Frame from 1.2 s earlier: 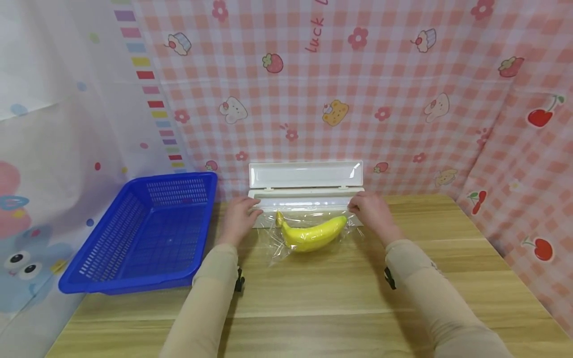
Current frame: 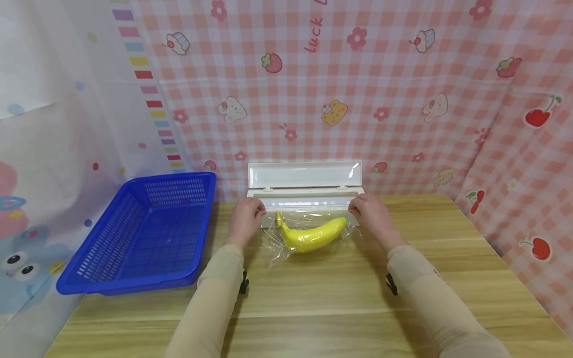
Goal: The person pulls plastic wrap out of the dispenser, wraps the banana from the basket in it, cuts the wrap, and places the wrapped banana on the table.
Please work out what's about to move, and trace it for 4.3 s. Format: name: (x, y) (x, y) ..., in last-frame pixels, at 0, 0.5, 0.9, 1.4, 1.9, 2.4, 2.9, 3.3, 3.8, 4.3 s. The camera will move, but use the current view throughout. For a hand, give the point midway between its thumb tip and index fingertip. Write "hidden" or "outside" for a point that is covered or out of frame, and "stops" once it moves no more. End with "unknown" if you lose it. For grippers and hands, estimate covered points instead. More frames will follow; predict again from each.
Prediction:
yellow banana bunch: (312, 238) (313, 241) (319, 264) stops
clear plastic wrap sheet: (307, 229) (308, 231) (314, 249) (315, 257) (315, 260) (313, 261) (313, 261) (313, 262) (316, 263) (321, 263)
left hand: (264, 210) (264, 211) (268, 221) (268, 229) (262, 237) (261, 242) (261, 245) (262, 244) (297, 251) (310, 265)
right hand: (348, 209) (350, 211) (353, 220) (362, 235) (364, 251) (361, 258) (362, 260) (360, 257) (344, 256) (333, 263)

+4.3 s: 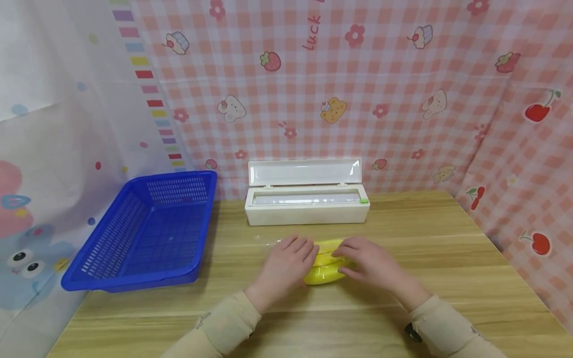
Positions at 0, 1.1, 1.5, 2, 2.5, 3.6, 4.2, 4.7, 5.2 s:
left hand: (310, 261) (304, 266) (305, 267) (305, 258) (309, 254) (297, 248) (297, 242) (298, 239) (301, 238)
right hand: (333, 259) (336, 268) (335, 270) (328, 278) (323, 273) (331, 254) (331, 255) (328, 234) (322, 235)

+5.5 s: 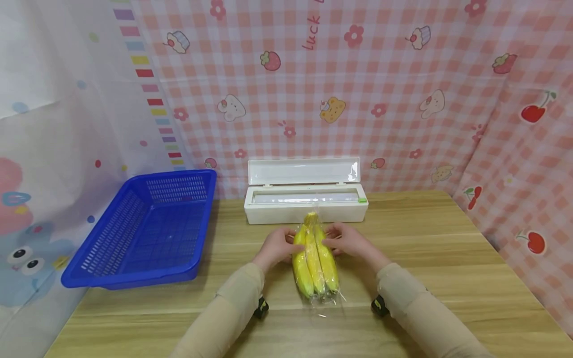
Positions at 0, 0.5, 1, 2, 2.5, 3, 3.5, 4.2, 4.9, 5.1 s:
yellow banana bunch: (314, 261) (314, 263) (313, 263) (311, 267) (312, 269) (312, 273) (312, 275) (313, 277) (314, 281) (315, 281)
clear plastic wrap sheet: (316, 263) (316, 262) (314, 263) (312, 264) (313, 265) (313, 266) (314, 268) (316, 270) (315, 275) (315, 275)
left hand: (300, 239) (300, 238) (299, 235) (300, 238) (303, 247) (301, 249) (302, 252) (303, 255) (303, 259) (303, 260)
right hand: (320, 235) (321, 234) (321, 232) (321, 237) (320, 240) (319, 242) (320, 247) (331, 249) (320, 265) (322, 265)

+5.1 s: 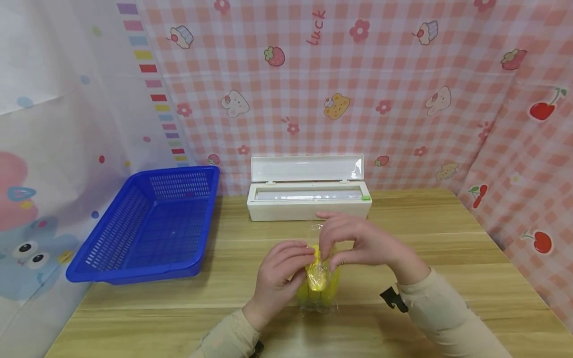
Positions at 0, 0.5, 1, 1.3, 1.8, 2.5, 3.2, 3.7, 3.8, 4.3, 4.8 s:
left hand: (306, 257) (308, 258) (309, 261) (308, 262) (306, 263) (316, 270) (312, 278) (307, 283) stops
right hand: (325, 262) (333, 270) (318, 255) (314, 258) (311, 260) (308, 257) (328, 234) (331, 253) (332, 257) (335, 246) (315, 242)

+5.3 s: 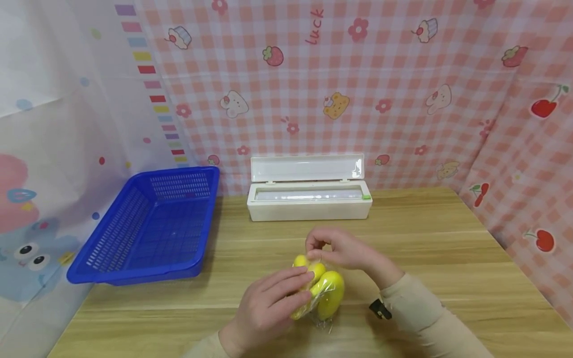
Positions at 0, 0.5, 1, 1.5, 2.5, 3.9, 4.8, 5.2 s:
yellow banana bunch: (320, 287) (320, 290) (321, 290) (318, 288) (313, 282) (298, 271) (295, 244) (297, 241)
clear plastic wrap sheet: (321, 286) (321, 288) (322, 289) (319, 288) (314, 282) (300, 276) (295, 246) (297, 243)
left hand: (302, 288) (307, 292) (306, 289) (302, 287) (299, 282) (277, 248) (265, 238) (280, 239)
right hand: (307, 253) (309, 257) (319, 246) (323, 274) (316, 268) (296, 255) (313, 248) (315, 240)

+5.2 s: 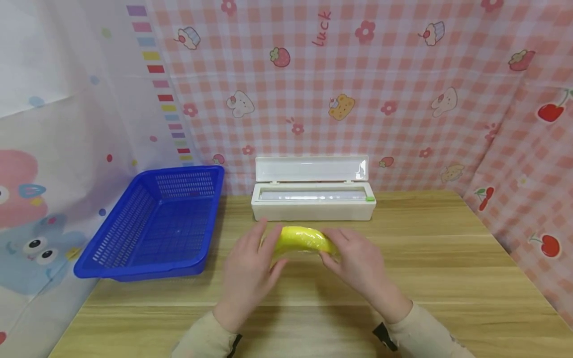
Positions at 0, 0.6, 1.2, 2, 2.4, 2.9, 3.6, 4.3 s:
yellow banana bunch: (301, 241) (310, 248) (302, 266) (308, 273) (311, 273) stops
clear plastic wrap sheet: (301, 243) (310, 248) (302, 266) (308, 273) (311, 273) stops
left hand: (284, 239) (303, 242) (300, 242) (301, 247) (304, 249) (304, 249) stops
right hand: (319, 241) (312, 244) (307, 247) (311, 246) (314, 240) (316, 236) (306, 240) (311, 235)

